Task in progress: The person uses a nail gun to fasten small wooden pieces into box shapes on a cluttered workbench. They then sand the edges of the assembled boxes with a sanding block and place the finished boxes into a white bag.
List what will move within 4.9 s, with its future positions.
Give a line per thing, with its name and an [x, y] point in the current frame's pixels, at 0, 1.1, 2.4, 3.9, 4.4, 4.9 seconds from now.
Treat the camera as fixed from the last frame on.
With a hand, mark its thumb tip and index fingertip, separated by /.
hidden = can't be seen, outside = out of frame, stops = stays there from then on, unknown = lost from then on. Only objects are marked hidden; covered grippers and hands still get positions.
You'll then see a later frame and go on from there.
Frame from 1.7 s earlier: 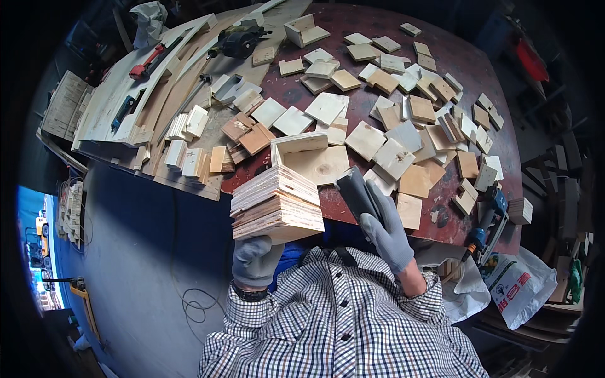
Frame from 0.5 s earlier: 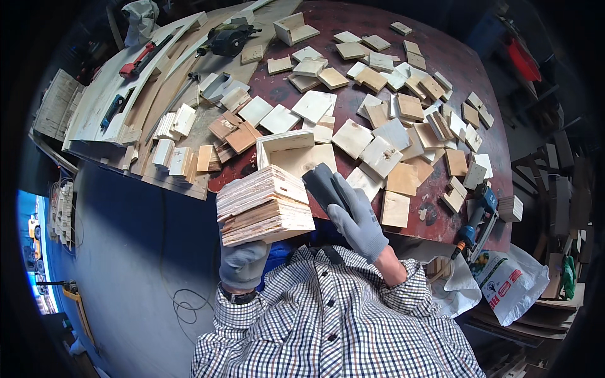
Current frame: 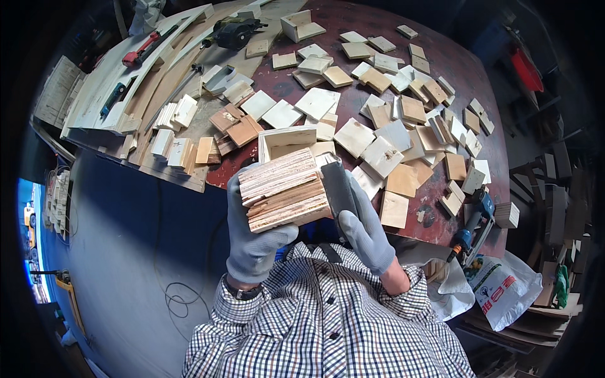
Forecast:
block of stacked plywood squares: [284, 190] [270, 192] [459, 299] hidden hidden hidden
dark sanding block: [339, 192] [442, 210] [429, 209] stops
white woven bag with green print: [444, 286] [444, 286] [444, 286] [433, 293] [399, 273] [399, 273]
left hand: [298, 235]/[258, 167] [227, 190]/[272, 179] [307, 186]/[310, 176] [291, 189]/[297, 180] [273, 195]/[275, 201] [223, 158]/[234, 155]
right hand: [344, 215]/[349, 173] [435, 222]/[453, 210] [444, 304]/[469, 301] [421, 330]/[420, 328] [456, 245]/[458, 236] [435, 214]/[440, 203]

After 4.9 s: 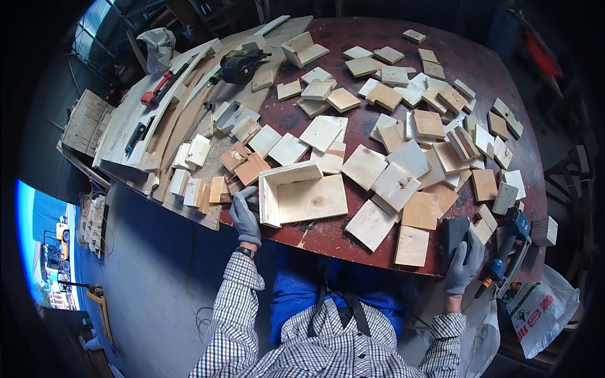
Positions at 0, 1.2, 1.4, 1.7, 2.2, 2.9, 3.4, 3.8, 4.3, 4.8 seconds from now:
left hand: [239, 193]/[252, 189] [264, 193]/[273, 207] [264, 194]/[273, 208] [257, 192]/[267, 209] [354, 264]/[349, 255] [369, 287]/[364, 286] [353, 304]/[350, 302] [354, 311]/[354, 306] [365, 304]/[365, 295] [292, 249]/[274, 232]
right hand: [466, 245]/[471, 233] [476, 241]/[481, 230] [478, 241]/[482, 230] [477, 241]/[482, 230] [474, 239]/[480, 228] [479, 250]/[492, 232] [287, 277]/[277, 257] [307, 226]/[292, 202] [318, 238]/[307, 215] [457, 240]/[469, 220]

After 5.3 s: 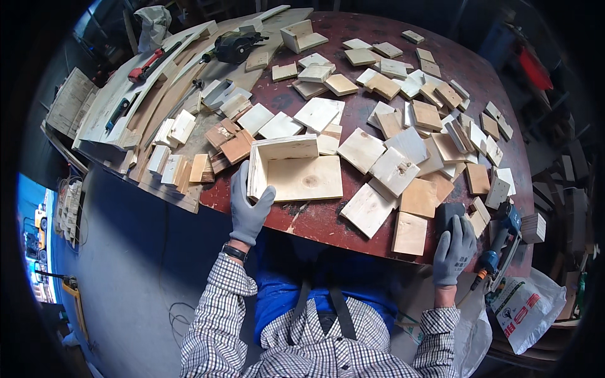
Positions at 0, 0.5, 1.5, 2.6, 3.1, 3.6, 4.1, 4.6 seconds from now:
left hand: [274, 191]/[250, 166] [275, 189]/[260, 173] [277, 244]/[263, 230] [247, 216]/[245, 217] [274, 200]/[238, 168] [265, 189]/[252, 172] [261, 186]/[249, 170] [258, 185]/[244, 169]

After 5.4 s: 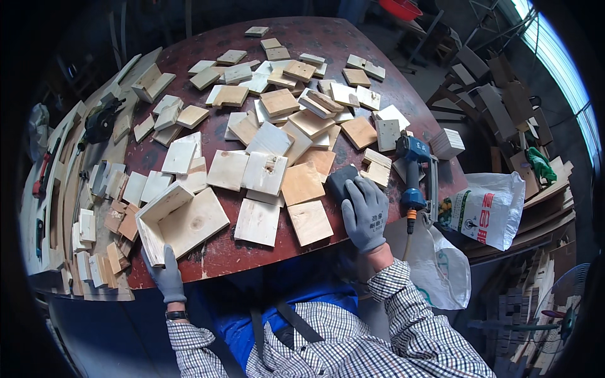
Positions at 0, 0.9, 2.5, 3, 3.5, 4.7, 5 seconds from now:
three-sided wooden corner jig: [180, 220] [180, 220] [180, 220] [180, 220] [201, 222] [209, 218] [208, 220]
orange-tan plywood square: [302, 183] [302, 183] [302, 183] [317, 152] [198, 229] stops
left hand: [165, 248]/[149, 239] [166, 248]/[150, 239] [181, 269]/[156, 228] [146, 259]/[155, 228] [173, 256]/[166, 224] [206, 250]/[171, 226] [206, 250]/[173, 228]
right hand: [345, 203]/[351, 182] [346, 203]/[350, 182] [304, 201]/[315, 162] [316, 178]/[329, 125] [216, 250]/[193, 226] [306, 138]/[322, 119] [316, 146]/[335, 122]

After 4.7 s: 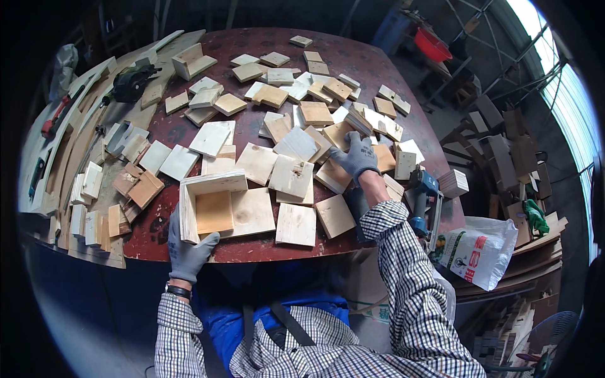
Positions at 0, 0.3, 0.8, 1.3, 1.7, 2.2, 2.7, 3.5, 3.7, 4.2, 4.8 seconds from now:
three-sided wooden corner jig: [224, 206] [220, 207] [211, 207] [214, 208] [217, 208] [228, 204] [230, 203] [224, 205] [217, 208] [213, 207] [218, 204]
light tan plywood square: [339, 136] [343, 145] [213, 217] [212, 207] [214, 210] [213, 207] [211, 208] [213, 208] [213, 208] hidden hidden
reddish-brown plywood square: [334, 176] [334, 176] [334, 176] [334, 176] [334, 176] [334, 176] [334, 176] [333, 171] [345, 177] [216, 206] [208, 204]
right hand: [331, 153]/[348, 139] [341, 162]/[361, 144] [234, 239]/[227, 204] [234, 231]/[235, 186] [234, 235]/[237, 189] [237, 225]/[249, 183] [231, 235]/[236, 198] [325, 183]/[342, 162] [347, 176]/[353, 167] [218, 229]/[211, 205] [236, 227]/[233, 194]

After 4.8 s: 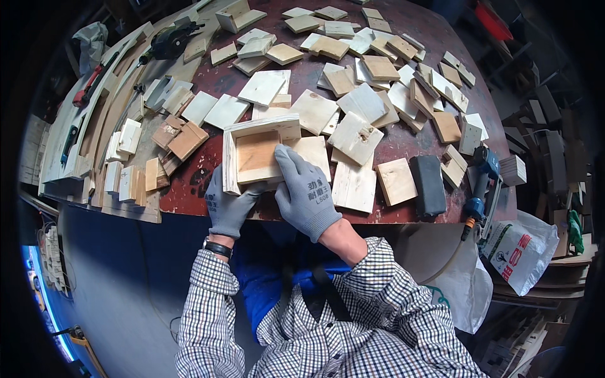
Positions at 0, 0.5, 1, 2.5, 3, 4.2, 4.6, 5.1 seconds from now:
pale beige plywood square: [386, 109] [386, 109] [386, 109] [274, 150] [260, 153] [252, 155] [295, 130] [361, 109]
left hand: [268, 183]/[240, 160] [270, 184]/[240, 164] [268, 185]/[238, 163] [270, 185]/[239, 160] [269, 184]/[241, 161] [255, 180]/[233, 165] [255, 179]/[235, 166] [262, 181]/[237, 164]
right hand: [289, 182]/[288, 146] [408, 125]/[408, 116] [386, 123]/[389, 94] [295, 179]/[286, 159] [282, 178]/[267, 160] [266, 172]/[279, 136] [325, 136]/[324, 121] [439, 131]/[455, 124]

